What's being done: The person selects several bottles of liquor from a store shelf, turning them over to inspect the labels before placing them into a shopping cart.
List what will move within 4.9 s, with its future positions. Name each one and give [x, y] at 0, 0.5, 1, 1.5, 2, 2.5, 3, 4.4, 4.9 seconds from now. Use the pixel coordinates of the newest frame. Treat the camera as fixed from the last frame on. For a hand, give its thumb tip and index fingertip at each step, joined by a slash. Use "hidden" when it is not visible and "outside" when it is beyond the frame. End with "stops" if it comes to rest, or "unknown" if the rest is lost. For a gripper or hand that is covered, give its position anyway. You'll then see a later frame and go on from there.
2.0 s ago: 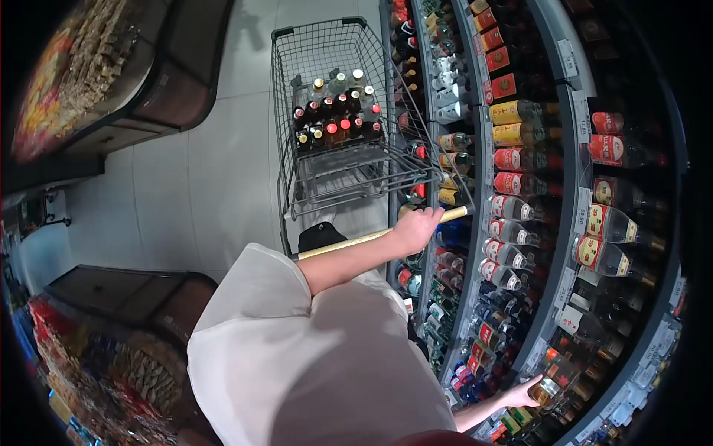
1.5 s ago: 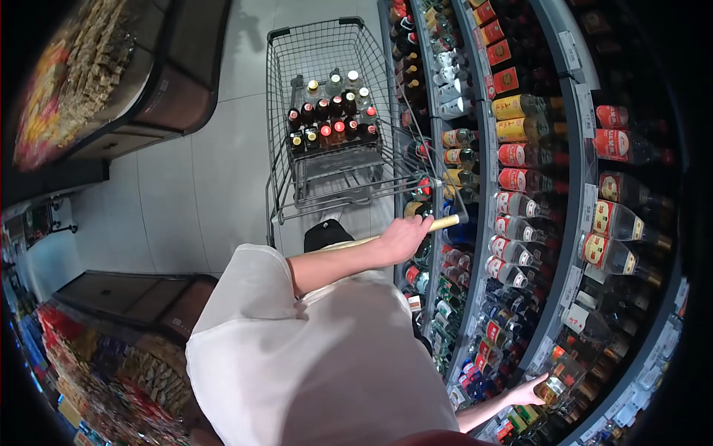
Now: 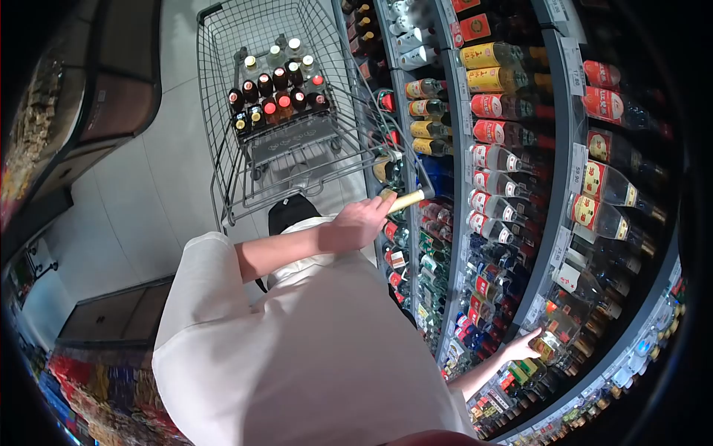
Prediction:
left hand: [385, 219]/[393, 193] [297, 34]/[303, 22] [292, 34]/[297, 28] [296, 42]/[295, 39] [300, 44]/[298, 35] [300, 46]/[290, 46] [275, 38]/[272, 36] [295, 45]/[294, 41] [296, 46]/[293, 41]

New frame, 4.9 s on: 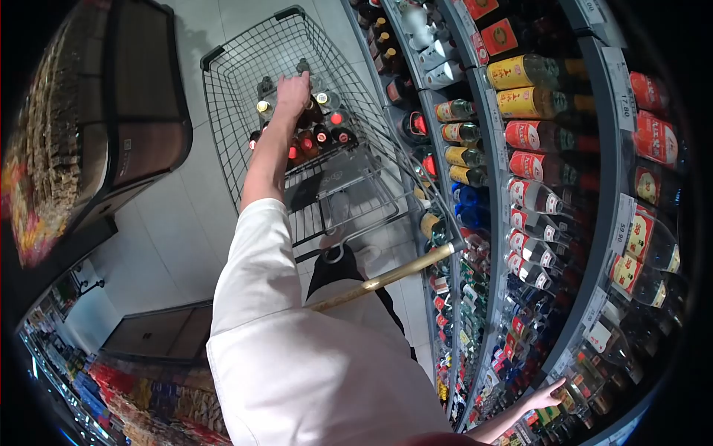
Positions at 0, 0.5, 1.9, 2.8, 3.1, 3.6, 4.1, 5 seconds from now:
wire shopping cart with gold handle: [312, 153] [312, 153] [312, 153] [312, 153] [312, 153] [312, 153] [328, 165] [333, 201]
left hand: [309, 84]/[305, 78] [298, 86]/[298, 72] [270, 104]/[269, 99] [270, 100]/[266, 93] [268, 90]/[248, 79] [357, 228]/[360, 205] [378, 290]/[379, 268] [376, 299]/[381, 290]
right hand: [563, 376]/[564, 390] [563, 375]/[564, 388] [564, 374]/[564, 386] [564, 375]/[564, 386] [564, 377]/[564, 394] [562, 387]/[566, 401] [541, 409]/[553, 411] [544, 403]/[546, 401]

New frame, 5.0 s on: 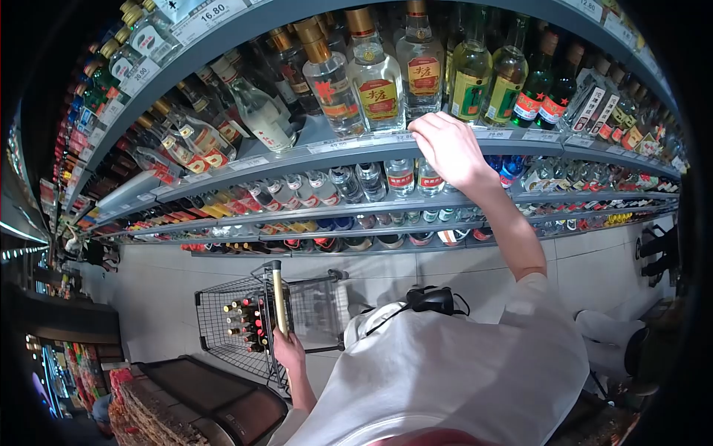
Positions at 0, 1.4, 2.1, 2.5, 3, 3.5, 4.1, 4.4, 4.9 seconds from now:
pale yellow liquor bottle with green cap: [469, 78] [470, 78] [471, 82] [501, 96] [407, 260] [397, 276] [323, 390] [310, 426] outside
left hand: [290, 331]/[280, 325] [290, 333]/[279, 327] [289, 332]/[279, 329] [290, 332]/[276, 325] [390, 295]/[373, 259] [411, 320]/[370, 283] [335, 431]/[286, 425] outside outside/[282, 443]
right hand: [419, 133]/[418, 128] [455, 36]/[492, 7] [455, 44]/[478, 42] [527, 69]/[542, 67] [401, 208]/[397, 210] [395, 304]/[376, 253] [306, 442]/[292, 421] outside outside

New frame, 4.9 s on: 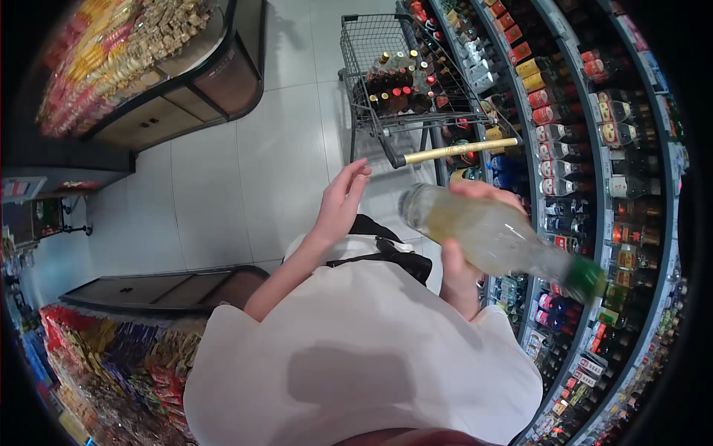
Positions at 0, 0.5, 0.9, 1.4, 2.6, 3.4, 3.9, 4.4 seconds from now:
wire shopping cart with gold handle: [407, 91] [407, 91] [407, 91] [407, 91] [407, 91] [407, 91] [397, 101] [394, 105]
pale yellow liquor bottle with green cap: [485, 232] [489, 131] [446, 62] outside outside outside [383, 8] [385, 34]
left hand: [361, 174]/[362, 159] [372, 142]/[369, 132] [364, 111]/[370, 110] [309, 72]/[298, 40] outside outside [374, 31]/[370, 35] [377, 59]/[373, 59]
right hand: [424, 230]/[476, 184] [429, 177]/[461, 138] [408, 132]/[433, 105] [298, 36]/[317, 34] [376, 9]/[411, 11] [380, 8]/outside [437, 130]/[465, 142] [420, 139]/[449, 155]

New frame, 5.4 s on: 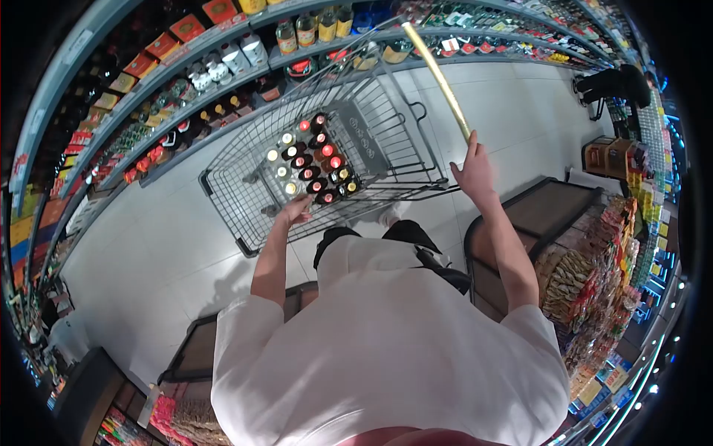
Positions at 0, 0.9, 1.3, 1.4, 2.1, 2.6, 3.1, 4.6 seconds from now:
wire shopping cart with gold handle: [332, 154] [349, 163] [349, 139] [355, 130] [369, 120] [384, 98] [396, 88] [414, 77]
left hand: [312, 192]/[308, 193] [449, 116]/[435, 95] [434, 64]/[414, 41] [431, 63]/[411, 40] [441, 66]/[420, 43] [431, 51]/[430, 53] stops
right hand: [455, 161]/[478, 128] [503, 190]/[500, 172] [500, 274]/[498, 273] [506, 266]/[504, 267] [522, 120]/[521, 124] [524, 22]/[520, 17] unknown

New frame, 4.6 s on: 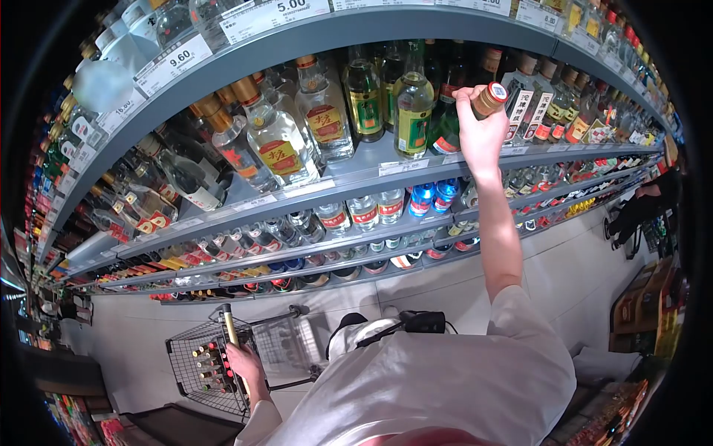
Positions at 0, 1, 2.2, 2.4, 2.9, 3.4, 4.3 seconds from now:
wire shopping cart with gold handle: [212, 366] [200, 360] [193, 397] [199, 388] [205, 379] [205, 375] [210, 371]
green liquor bottle with red label and gold cap: [459, 125] [349, 309] [167, 355] [175, 354] [183, 350] [162, 356] outside
left hand: [242, 343]/[235, 346] [304, 357]/[310, 308] [218, 415]/[223, 403] [233, 417]/[228, 419] [237, 408]/[238, 411] [232, 407]/[233, 411] outside
right hand: [459, 89]/[465, 94] [324, 274]/[325, 261] [149, 395]/[135, 354] [167, 383]/[148, 354] [175, 369]/[161, 353] [153, 375]/[137, 359] outside

